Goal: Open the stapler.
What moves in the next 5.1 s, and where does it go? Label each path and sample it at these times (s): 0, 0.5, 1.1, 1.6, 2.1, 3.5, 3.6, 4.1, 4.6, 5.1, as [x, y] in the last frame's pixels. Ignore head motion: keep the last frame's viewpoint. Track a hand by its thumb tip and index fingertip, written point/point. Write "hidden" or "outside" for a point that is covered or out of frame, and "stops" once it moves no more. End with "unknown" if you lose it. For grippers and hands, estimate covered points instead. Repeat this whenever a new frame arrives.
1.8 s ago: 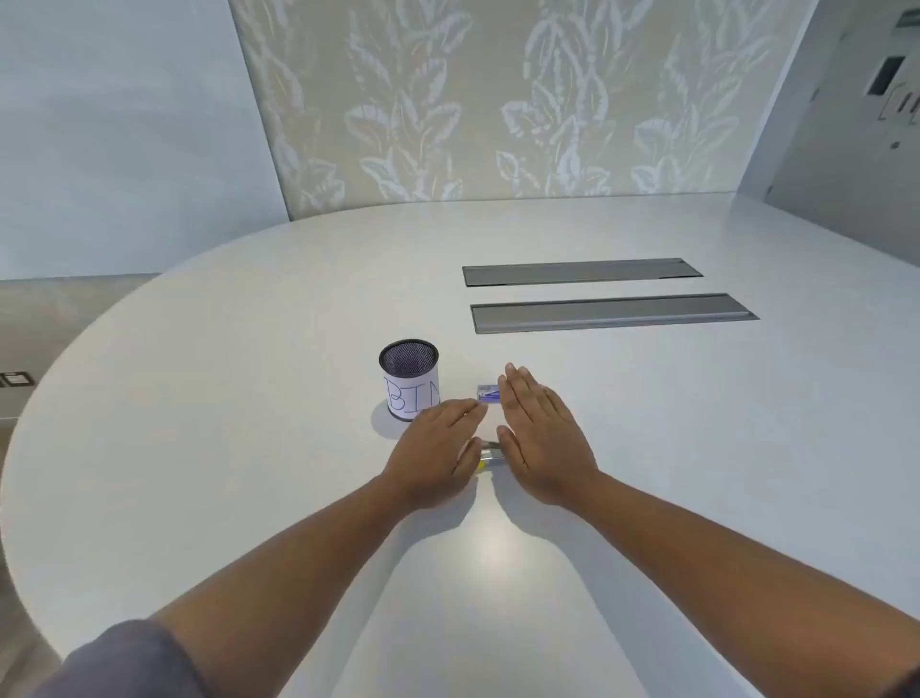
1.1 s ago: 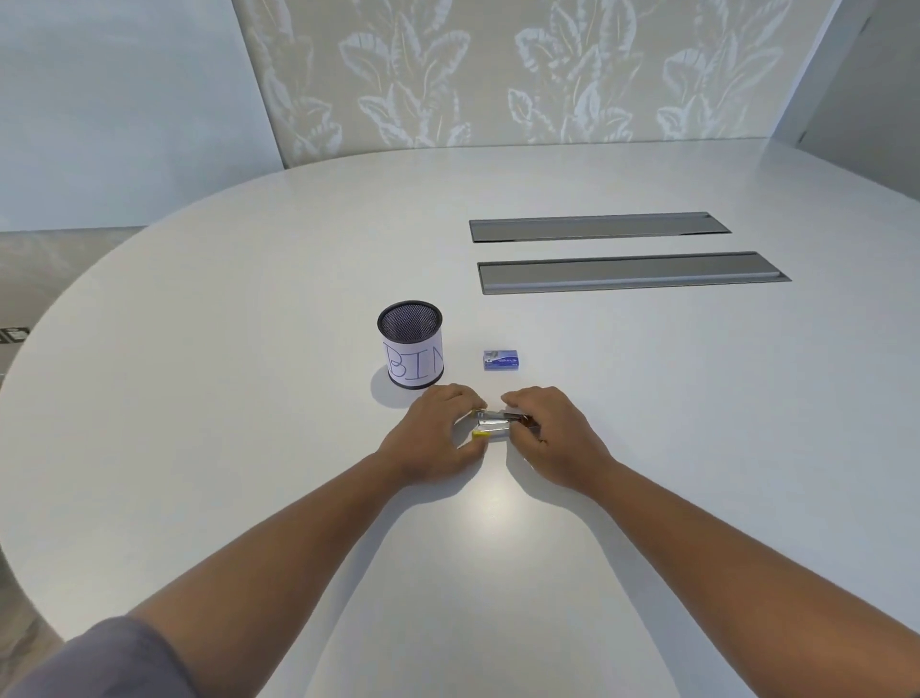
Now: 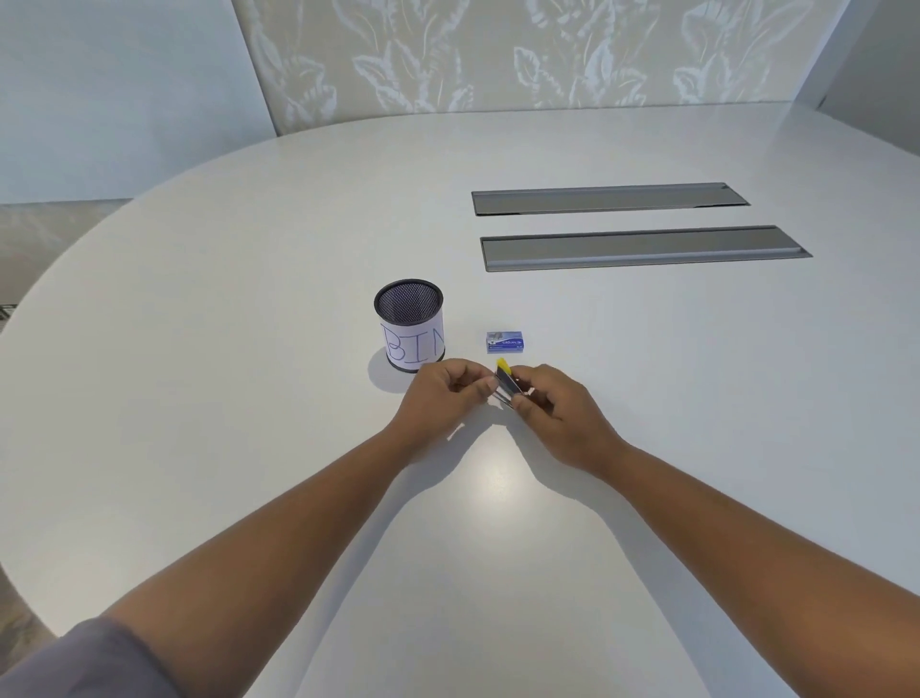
yellow and silver stapler: [509, 384] [500, 385] [497, 382] [499, 382] [500, 396] [498, 399] [498, 399] [498, 400] [501, 389] [505, 383]
left hand: [493, 382]/[495, 385] [502, 388]/[506, 364] [508, 398]/[497, 375] [487, 383]/[493, 357] [476, 388]/[496, 371] [474, 411]/[487, 391] [474, 410]/[488, 390] [477, 411]/[489, 393] [479, 405]/[487, 365] [462, 373]/[472, 375]
right hand: [516, 396]/[504, 371] [501, 384]/[495, 365] [516, 388]/[493, 379] [502, 398]/[502, 381] [486, 410]/[497, 381] [492, 405]/[491, 396] [491, 405]/[491, 395] [493, 406]/[493, 399] [490, 403]/[493, 378] [479, 395]/[495, 373]

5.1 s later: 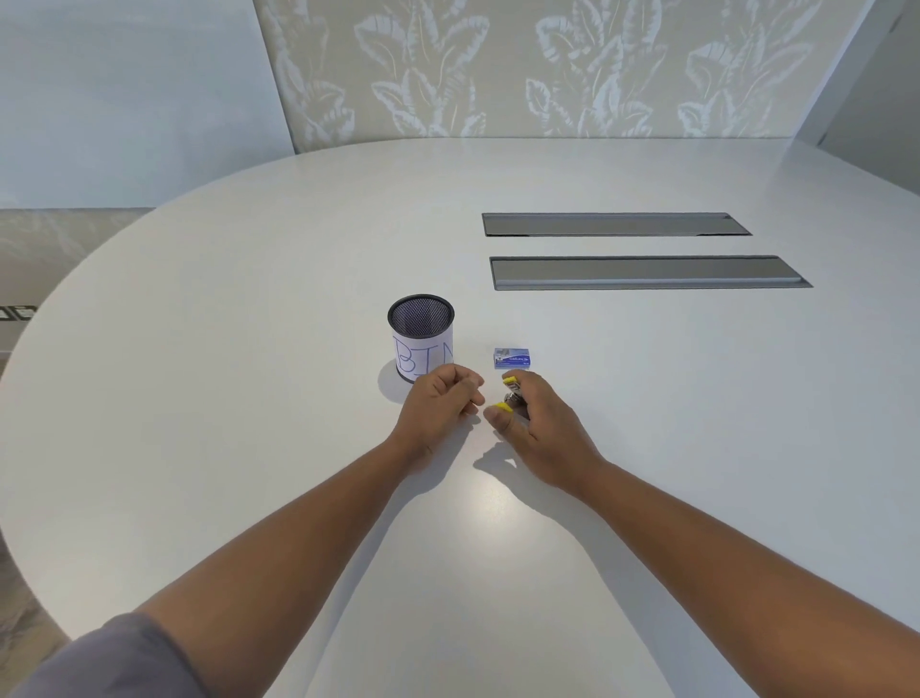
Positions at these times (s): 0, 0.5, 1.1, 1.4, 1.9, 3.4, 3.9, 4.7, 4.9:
left hand: [471, 386]/[480, 389] [478, 392]/[487, 392] [478, 393]/[485, 393] [478, 394]/[485, 394] [481, 395]/[488, 396] [494, 414]/[499, 404] [492, 403]/[497, 398] [493, 395]/[496, 379] [497, 399]/[493, 385]
right hand: [488, 408]/[503, 388] [487, 398]/[508, 409] [492, 401]/[507, 407] [492, 401]/[509, 401] [498, 397]/[511, 410] [494, 418]/[509, 406] [501, 423]/[511, 396] [510, 400]/[510, 362] [515, 398]/[515, 357]

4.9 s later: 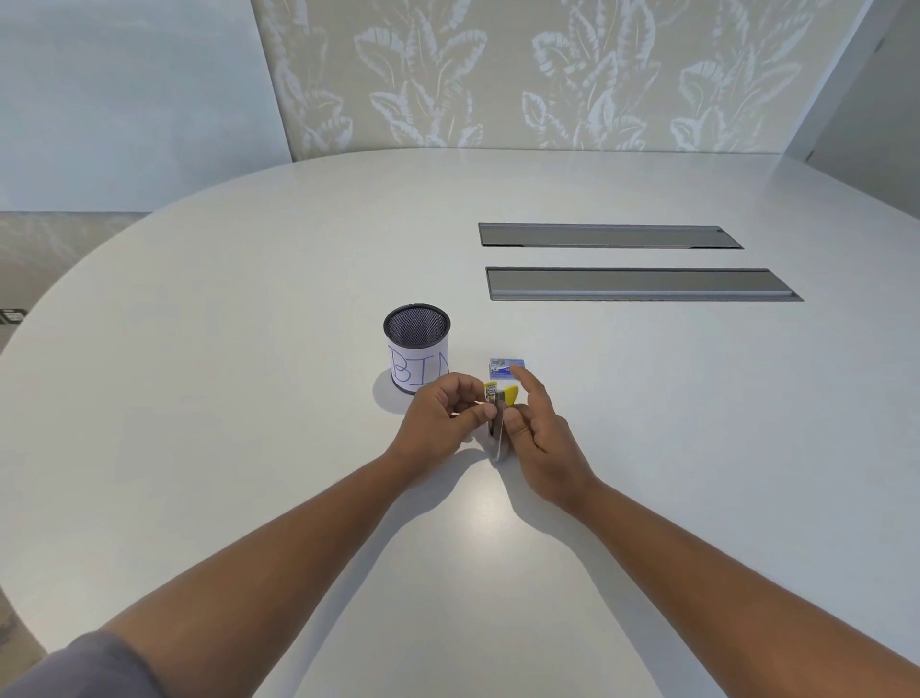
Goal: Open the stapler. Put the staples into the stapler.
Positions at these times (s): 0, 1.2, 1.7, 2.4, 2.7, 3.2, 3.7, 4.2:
left hand: [493, 411]/[488, 397] [512, 398]/[511, 406] [507, 393]/[511, 405] [503, 393]/[509, 402] [507, 390]/[513, 406] [508, 381]/[514, 413] [488, 375]/[505, 400] [502, 378]/[510, 399]
right hand: [511, 410]/[510, 369] [512, 410]/[515, 406] [515, 409]/[517, 408] [516, 410]/[517, 407] [517, 407]/[520, 408] [516, 401]/[520, 408] [522, 409]/[530, 418] [526, 410]/[521, 411]

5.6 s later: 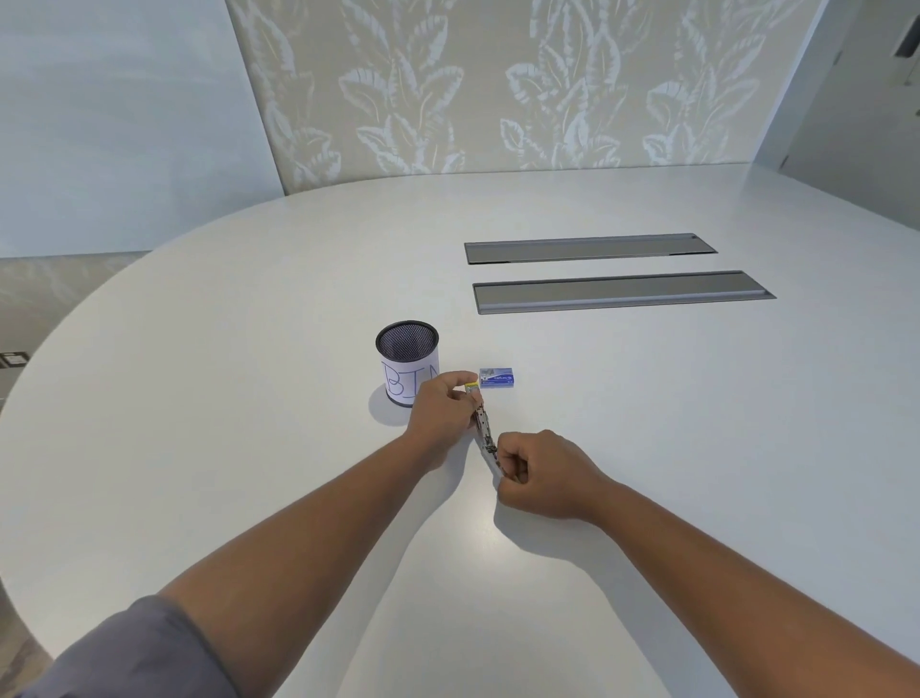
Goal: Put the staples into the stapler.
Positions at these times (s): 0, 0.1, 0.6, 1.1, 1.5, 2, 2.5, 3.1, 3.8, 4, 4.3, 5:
yellow and silver stapler: [490, 446] [491, 449] [495, 454] [496, 453] [496, 455] [496, 457] [496, 455] [500, 456] [506, 480] [508, 483] [510, 486] [513, 489]
left hand: [476, 393]/[481, 382] [475, 396]/[482, 381] [483, 409]/[486, 392] [468, 413]/[488, 408] [471, 408]/[478, 416] [480, 409]/[486, 413] [481, 409]/[485, 412] [482, 408]/[483, 410] [480, 419]/[487, 415] [486, 426]/[486, 413] [487, 429]/[485, 412] [495, 437]/[491, 429]
right hand: [507, 483]/[519, 474] [506, 484]/[519, 473] [489, 457]/[504, 451] [487, 445]/[488, 432] [490, 447]/[489, 429] [482, 450]/[480, 420] [483, 450]/[488, 429] [484, 453]/[495, 443] [489, 449]/[500, 444] [491, 448]/[504, 443] stops

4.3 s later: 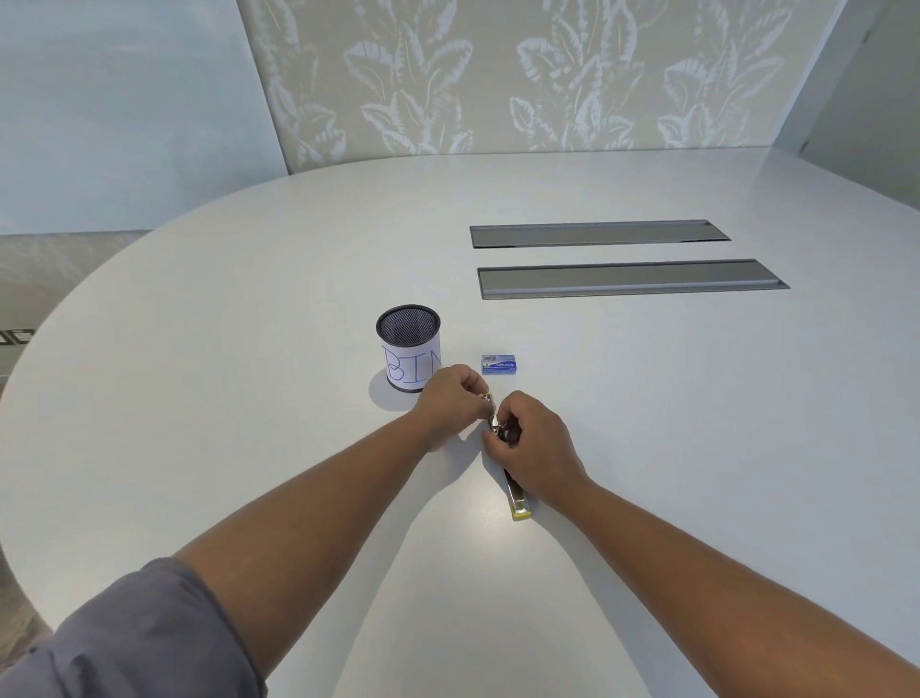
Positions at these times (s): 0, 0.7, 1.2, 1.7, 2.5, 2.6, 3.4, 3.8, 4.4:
left hand: [487, 417]/[486, 399] [495, 425]/[492, 416] [491, 427]/[490, 413] [492, 430]/[490, 419] [488, 431]/[491, 420] [489, 423]/[489, 409] [388, 322]/[401, 324] [493, 346]/[502, 340] [484, 390]/[490, 391]

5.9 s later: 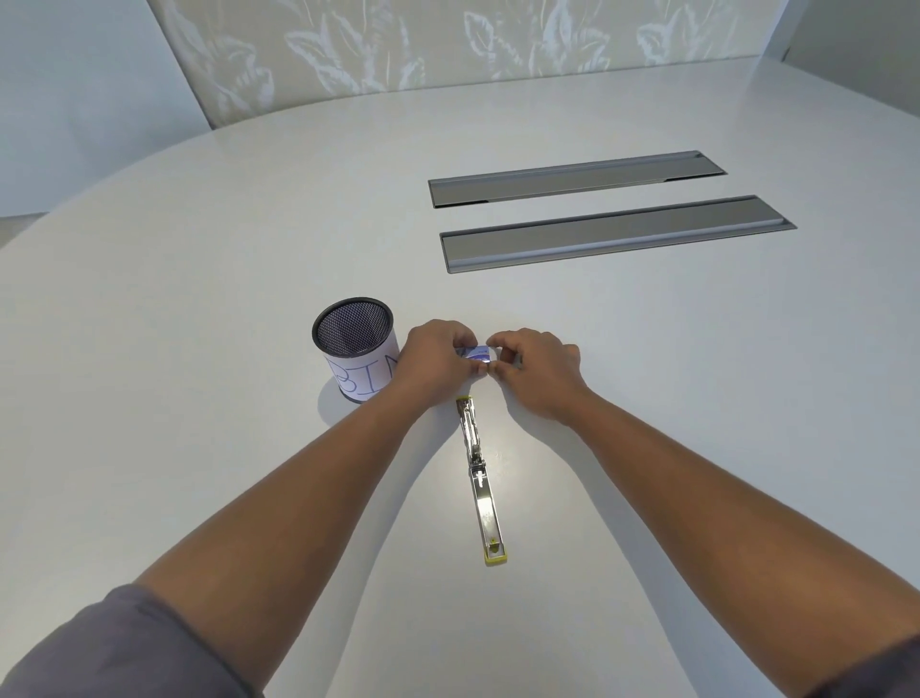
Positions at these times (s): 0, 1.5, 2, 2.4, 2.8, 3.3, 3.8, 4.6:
right hand: [492, 359]/[485, 344] [502, 356]/[509, 367] [511, 364]/[502, 356] [504, 366]/[500, 350] [509, 359]/[497, 355] [502, 362]/[497, 357] [504, 362]/[492, 357] [502, 366]/[492, 350]

